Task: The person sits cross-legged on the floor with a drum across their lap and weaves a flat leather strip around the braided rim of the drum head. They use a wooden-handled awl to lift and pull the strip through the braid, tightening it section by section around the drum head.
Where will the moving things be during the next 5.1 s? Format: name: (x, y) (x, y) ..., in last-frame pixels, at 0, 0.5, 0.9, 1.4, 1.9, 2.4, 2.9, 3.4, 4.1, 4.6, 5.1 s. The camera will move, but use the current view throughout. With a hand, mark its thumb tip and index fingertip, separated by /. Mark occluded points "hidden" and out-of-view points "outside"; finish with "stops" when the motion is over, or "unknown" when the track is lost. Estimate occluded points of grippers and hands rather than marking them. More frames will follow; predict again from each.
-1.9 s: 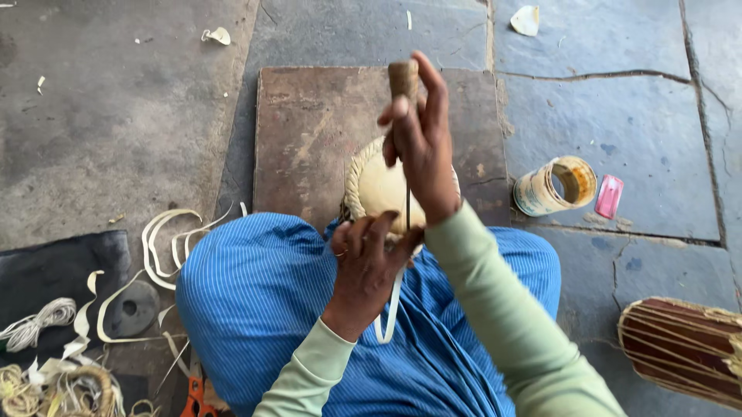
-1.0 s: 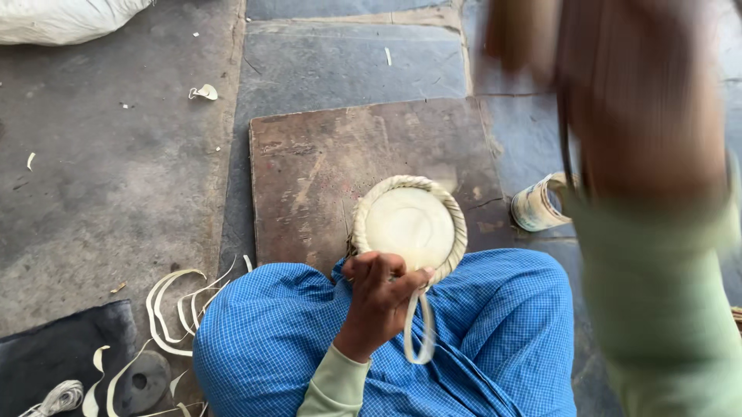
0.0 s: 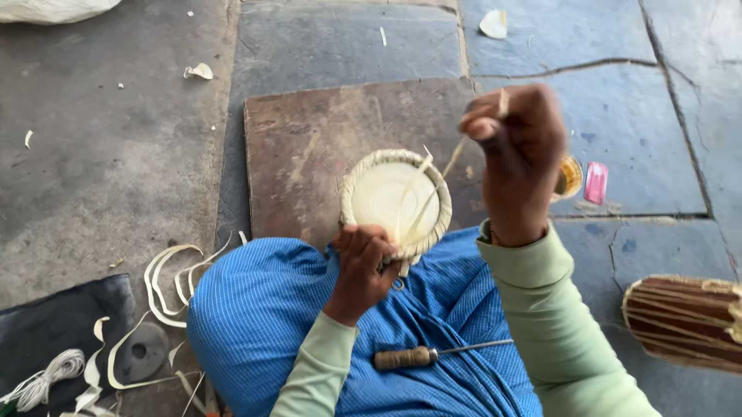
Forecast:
small drum with cream head and braided rim: (395, 205) (402, 208) (401, 209) (413, 210) (409, 209) (398, 213) (400, 229) (397, 215) (396, 216) (400, 217) (401, 219)
wooden-handled awl: (434, 354) (434, 354) (434, 354) (448, 359) (540, 188) (477, 172) (334, 144) (583, 307) (601, 357) (536, 357) (516, 337)
flat cream leather strip: (441, 180) (468, 229) (476, 174) (451, 206) (439, 223) (439, 231) (430, 257) (421, 238) (420, 242) (424, 240) (423, 236)
left hand: (408, 265)/(399, 258) (408, 267)/(405, 259) (426, 264)/(408, 251) (426, 233)/(416, 220) (420, 223)/(412, 210) (421, 229)/(411, 219) (422, 227)/(407, 224) (412, 227)/(393, 229) stops
right hand: (494, 128)/(492, 129) (412, 217)/(417, 213) (439, 172)/(446, 175) (413, 383)/(400, 363) (605, 164)/(585, 165) (560, 119)/(528, 158) (342, 130)/(338, 97) (644, 345)/(586, 310) (656, 393)/(607, 346) (577, 409)/(546, 363) (541, 375)/(511, 325)

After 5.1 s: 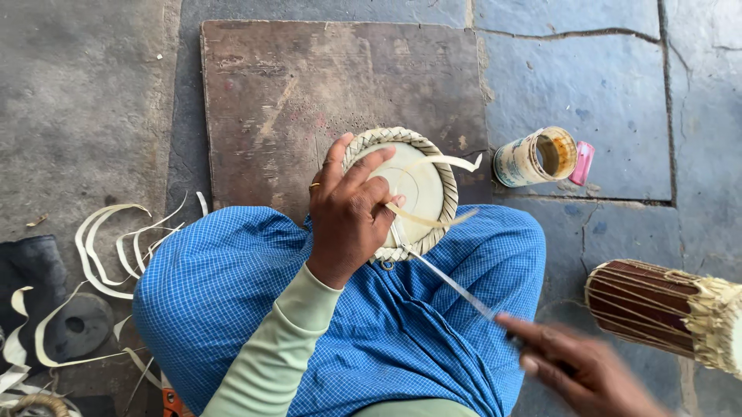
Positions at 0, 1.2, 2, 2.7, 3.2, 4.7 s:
wooden-handled awl: (501, 327) (475, 363) (467, 341) (461, 327) (460, 328) (446, 328)
flat cream leather strip: (415, 213) (437, 274) (400, 211) (393, 210) stops
left hand: (400, 198)/(382, 203) (456, 323)/(441, 300) (392, 226)/(375, 239) (385, 232)/(374, 241) (396, 230)/(383, 244) (397, 231)/(383, 243)
right hand: (520, 364)/(497, 314) (460, 322)/(444, 318) (458, 386)/(456, 298) (456, 372)/(449, 297) (455, 371)/(449, 298) (438, 354)/(442, 297)

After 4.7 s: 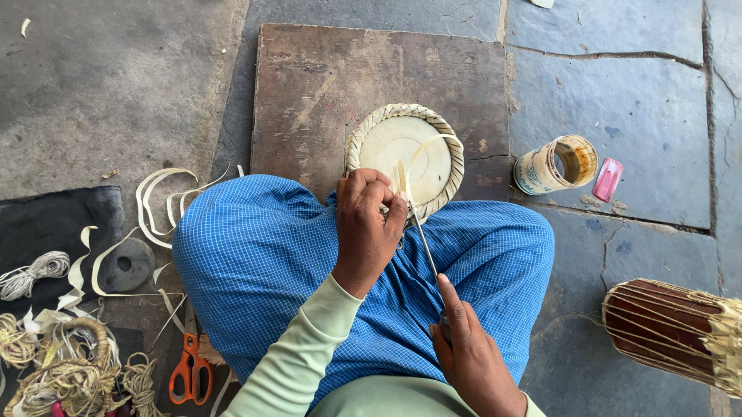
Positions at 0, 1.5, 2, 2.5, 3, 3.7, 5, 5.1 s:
small drum with cream head and braided rim: (403, 166) (410, 165) (419, 169) (414, 170) (413, 174) (416, 169) (406, 165) (406, 166)
wooden-handled awl: (443, 303) (445, 342) (445, 342) (445, 342) (445, 342) (569, 335) (619, 292) (630, 308)
flat cream leather strip: (402, 177) (428, 234) (419, 211) (416, 204) (411, 206) (417, 211) stops
left hand: (404, 198)/(390, 207) (406, 204)/(398, 187) (454, 152)/(440, 147) (436, 150)/(425, 146) (430, 149)/(422, 149) (428, 136)/(418, 129) (419, 142)/(412, 140) (418, 143)/(412, 142)
right hand: (434, 331)/(443, 275) (470, 277)/(475, 279) (419, 235)/(409, 239) (431, 246)/(418, 258) (423, 245)/(413, 250) (623, 327)/(651, 291) (678, 249)/(726, 231) (685, 264)/(735, 244)

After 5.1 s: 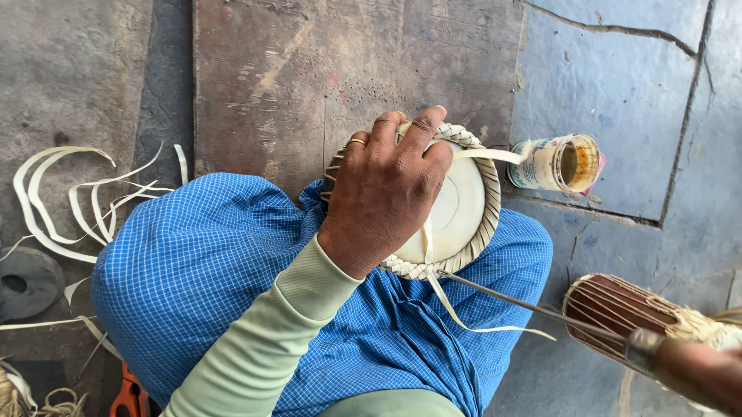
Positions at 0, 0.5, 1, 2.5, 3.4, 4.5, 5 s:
small drum with cream head and braided rim: (423, 203) (421, 200) (421, 200) (446, 207) (441, 205) (441, 205) (425, 192)
wooden-handled awl: (626, 344) (595, 387) (575, 389) (498, 382) (498, 382) (498, 382) (455, 335)
flat cream leather strip: (430, 249) (428, 252) (426, 252) (474, 269) (455, 274) (442, 244) (419, 204)
left hand: (435, 161)/(426, 160) (435, 166)/(426, 160) (429, 161)/(418, 164) (450, 208)/(447, 204) (516, 345)/(505, 339) (471, 291)/(441, 299) (413, 228)/(389, 237)
right hand: (691, 310)/outside (703, 366)/outside (673, 378)/(701, 351) (508, 326)/(485, 319) (496, 325)/(482, 328) (487, 326)/(485, 317) (449, 362)/(437, 309)

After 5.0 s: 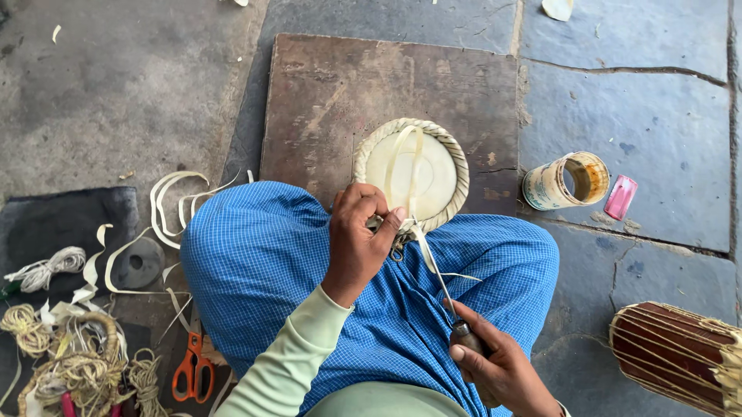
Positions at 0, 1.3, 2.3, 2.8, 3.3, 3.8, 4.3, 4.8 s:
small drum with cream head and braided rim: (408, 178) (408, 178) (399, 180) (402, 181) (406, 177) (408, 175) (382, 166) (363, 153)
wooden-handled awl: (454, 317) (447, 372) (443, 361) (443, 361) (443, 361) (443, 361) (443, 361) (458, 326)
flat cream leather strip: (408, 191) (409, 221) (490, 284) (424, 241) (469, 229) (499, 233) (418, 129) (330, 49)
left hand: (404, 210)/(387, 218) (410, 226)/(405, 219) (399, 220)/(389, 216) (400, 252)/(403, 227) (404, 252)/(408, 234) (418, 230)/(414, 222) (390, 153)/(370, 159) (347, 93)/(339, 99)
right hand: (454, 350)/(448, 306) (467, 375)/(457, 351) (534, 309)/(534, 304) (428, 262)/(433, 232) (424, 248)/(429, 246) (556, 190)/(523, 172) (436, 253)/(435, 243) (480, 342)/(470, 325)

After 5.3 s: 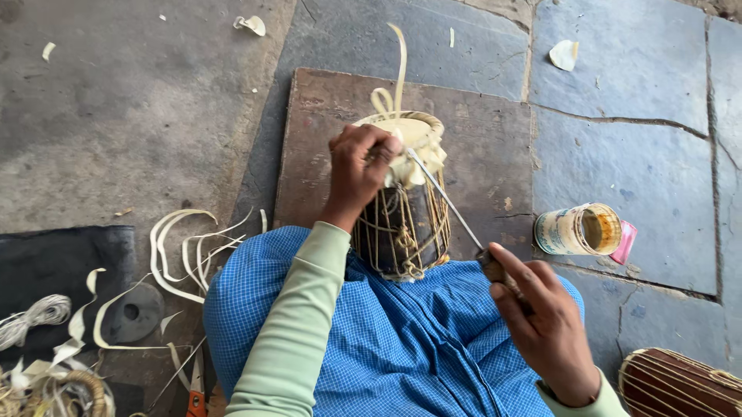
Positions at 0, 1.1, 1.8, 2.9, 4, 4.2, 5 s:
small drum with cream head and braided rim: (398, 197) (427, 205) (416, 200) (410, 199) (448, 230) stops
wooden-handled awl: (481, 250) (550, 283) (521, 260) (473, 262) (456, 331) stops
flat cream leather strip: (394, 98) (481, 136) (475, 143) (468, 137) (510, 264) (483, 284) (465, 248)
left hand: (398, 139)/(389, 147) (479, 209)/(440, 173) (466, 191)/(427, 166) (446, 172)/(415, 160) (466, 264)/(467, 262) (460, 268)/(467, 264) (454, 263)/(455, 258)
right hand: (494, 291)/(495, 248) (559, 321)/(556, 277) (543, 286)/(532, 252) (497, 284)/(479, 259) (483, 287)/(468, 280) (481, 265)/(459, 274) (479, 263)/(471, 239)

